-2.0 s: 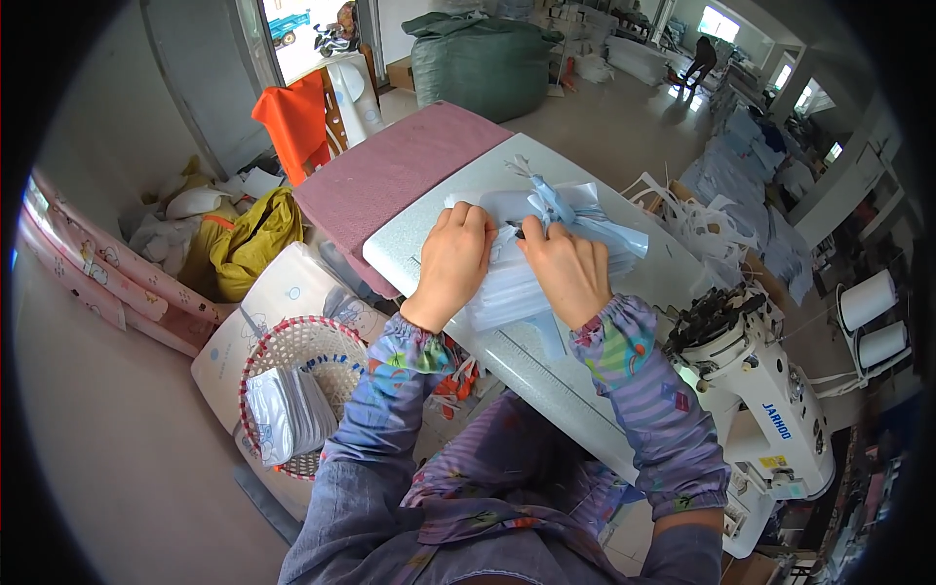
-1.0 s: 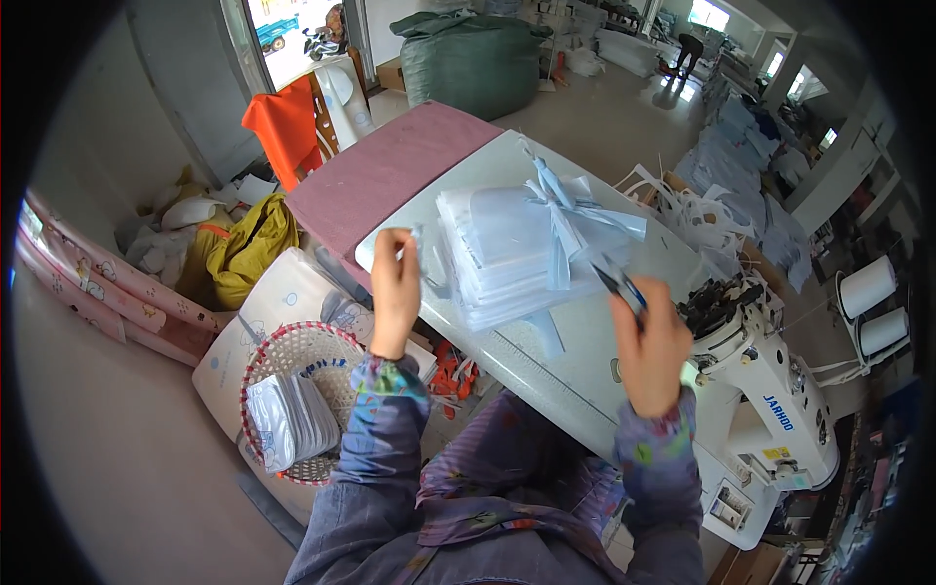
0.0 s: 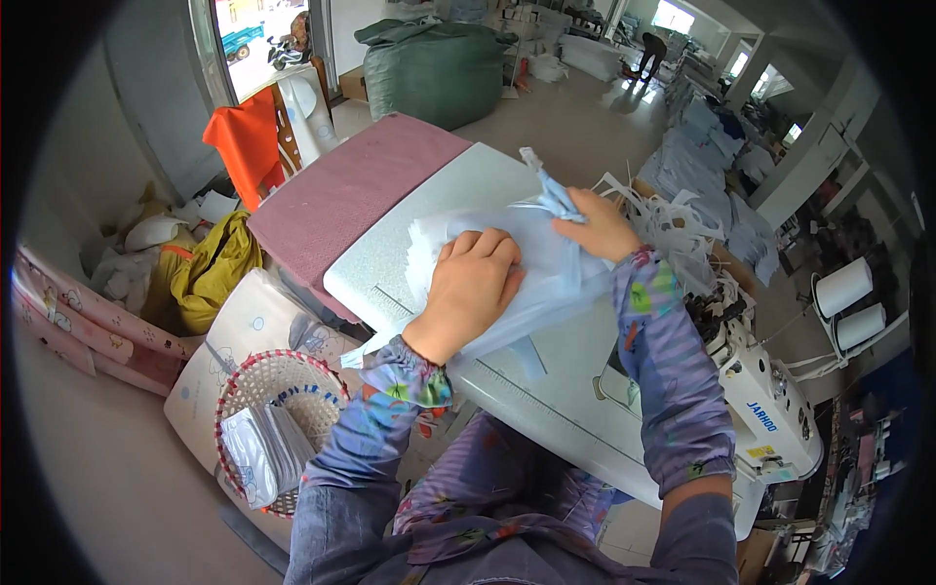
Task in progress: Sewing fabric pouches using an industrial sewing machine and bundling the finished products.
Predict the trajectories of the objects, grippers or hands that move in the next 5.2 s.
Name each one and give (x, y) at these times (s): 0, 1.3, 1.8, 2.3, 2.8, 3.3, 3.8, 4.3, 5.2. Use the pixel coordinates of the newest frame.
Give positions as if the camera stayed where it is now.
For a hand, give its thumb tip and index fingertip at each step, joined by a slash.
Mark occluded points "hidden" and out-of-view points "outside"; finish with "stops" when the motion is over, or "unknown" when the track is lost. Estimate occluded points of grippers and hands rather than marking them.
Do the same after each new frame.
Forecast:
stack of pale blue fabric pieces: (515, 271) (543, 270) (527, 284) (509, 273) (516, 200) (537, 194) stops
knotted blue fabric strip: (563, 209) (791, 93) hidden hidden hidden hidden hidden hidden hidden
left hand: (517, 275)/(511, 261) (511, 285)/(510, 272) (484, 234)/(488, 228) (414, 220)/(434, 230) (452, 218)/(461, 211) (579, 408)/(577, 400) outside outside outside/(583, 584)
right hand: (556, 223)/(560, 200) (781, 69)/(790, 55) (705, 314)/(692, 279) (545, 328)/(530, 313) (573, 215)/(554, 211) (579, 280)/(571, 277) (584, 363)/(594, 360) (776, 400)/(776, 402) (679, 455)/(685, 442)

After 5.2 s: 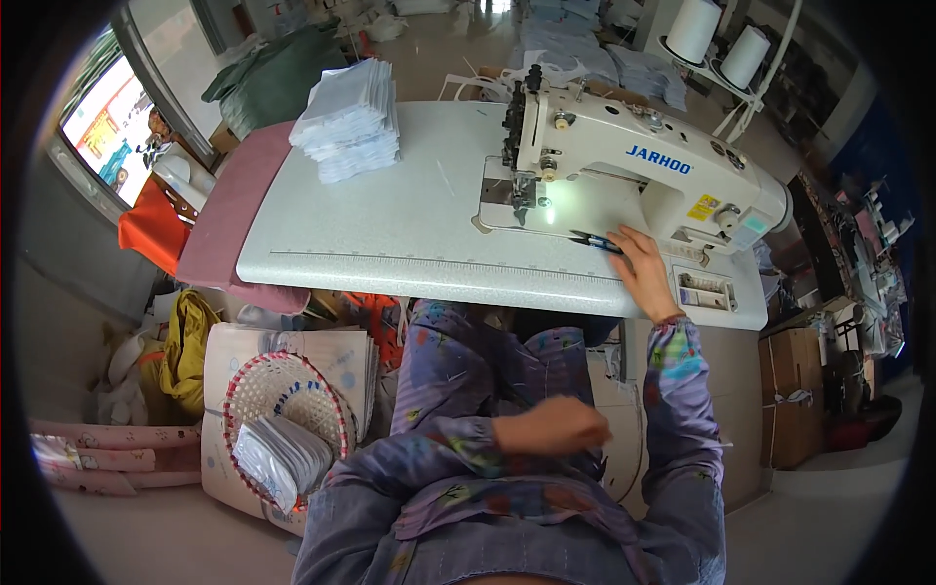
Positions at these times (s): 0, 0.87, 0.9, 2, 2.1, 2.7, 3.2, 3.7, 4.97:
dark thread snips: (600, 243) hidden hidden (647, 238) (653, 240) stops
pale fabric pouch piece with blue dot: hidden hidden hidden hidden hidden (349, 93) (389, 102) (467, 266) (467, 268)
left hand: (600, 437)/(596, 433) (508, 142)/(513, 138) (500, 137)/(505, 132) (464, 164)/(472, 152) (469, 179)/(476, 165) (344, 130)/(347, 109) (392, 163)/(395, 149) (482, 239)/(480, 224) (479, 218)/(472, 213)
right hand: (617, 254)/(614, 238) (547, 158)/(544, 139) (540, 155)/(536, 138) (642, 262)/(639, 249) (644, 273)/(639, 260) (622, 268)/(619, 259) (581, 274)/(570, 260) (505, 297)/(508, 267) (499, 297)/(507, 266)

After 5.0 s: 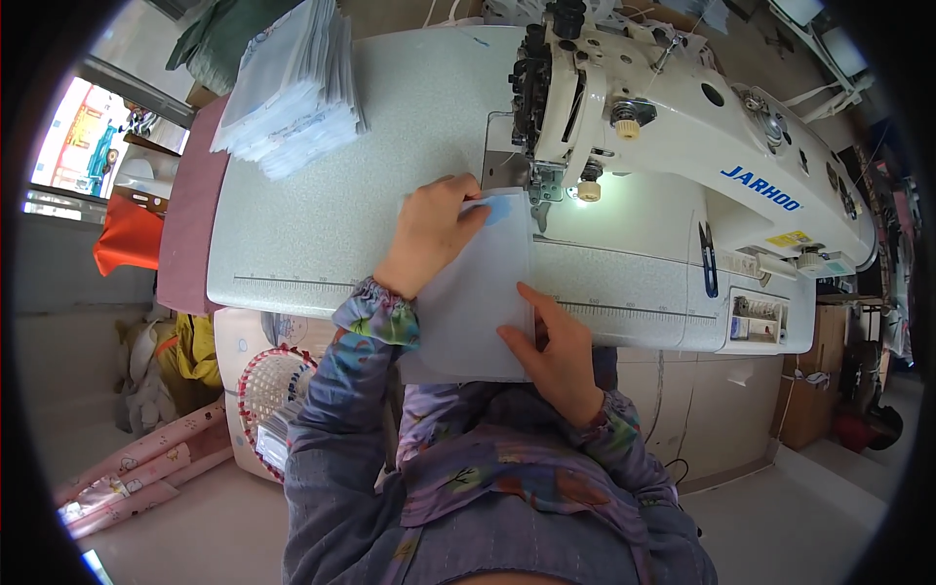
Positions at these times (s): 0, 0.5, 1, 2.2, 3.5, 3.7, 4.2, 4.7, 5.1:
pale fabric pouch piece with blue dot: (468, 287) (469, 284) (474, 284) (476, 263) (476, 250) (472, 235) (478, 211) (478, 216) (477, 192)
left hand: (483, 209)/(473, 200) (498, 202)/(483, 182) (510, 202)/(486, 196) (531, 229)/(533, 192) (496, 349)/(524, 319) (491, 331)/(523, 303) (483, 305)/(515, 280) (485, 311)/(519, 290) (493, 283)/(522, 259)
right hand: (509, 327)/(520, 284) (512, 326)/(522, 285) (518, 333)/(528, 291) (533, 327)/(533, 286) (539, 241)/(542, 199) (536, 245)/(540, 202) (703, 414)/(710, 409) (578, 243)/(559, 206) (572, 237)/(543, 202)

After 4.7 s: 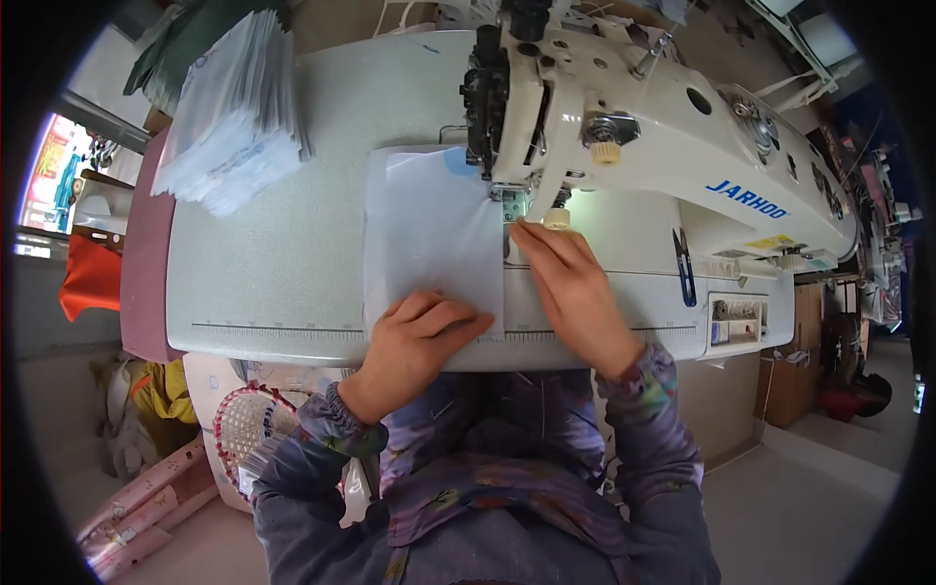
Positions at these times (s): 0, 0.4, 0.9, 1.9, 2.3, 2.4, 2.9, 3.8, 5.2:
pale fabric pouch piece with blue dot: (434, 244) (431, 217) (426, 156) (412, 259) (412, 258) (412, 253) (411, 211) (451, 249) (438, 134)
left hand: (450, 344)/(484, 320) (456, 314)/(485, 286) (448, 241)/(479, 222) (471, 269)/(483, 225) (460, 279)/(478, 255) (458, 271)/(479, 248) (433, 237)/(469, 230) (476, 298)/(490, 252) (437, 209)/(475, 201)
right hand: (545, 264)/(522, 227) (537, 256)/(503, 223) (539, 263)/(503, 230) (538, 261)/(506, 231) (537, 265)/(503, 234) (535, 262)/(502, 230) (536, 265)/(498, 228) (542, 255)/(501, 223) (539, 254)/(506, 220)

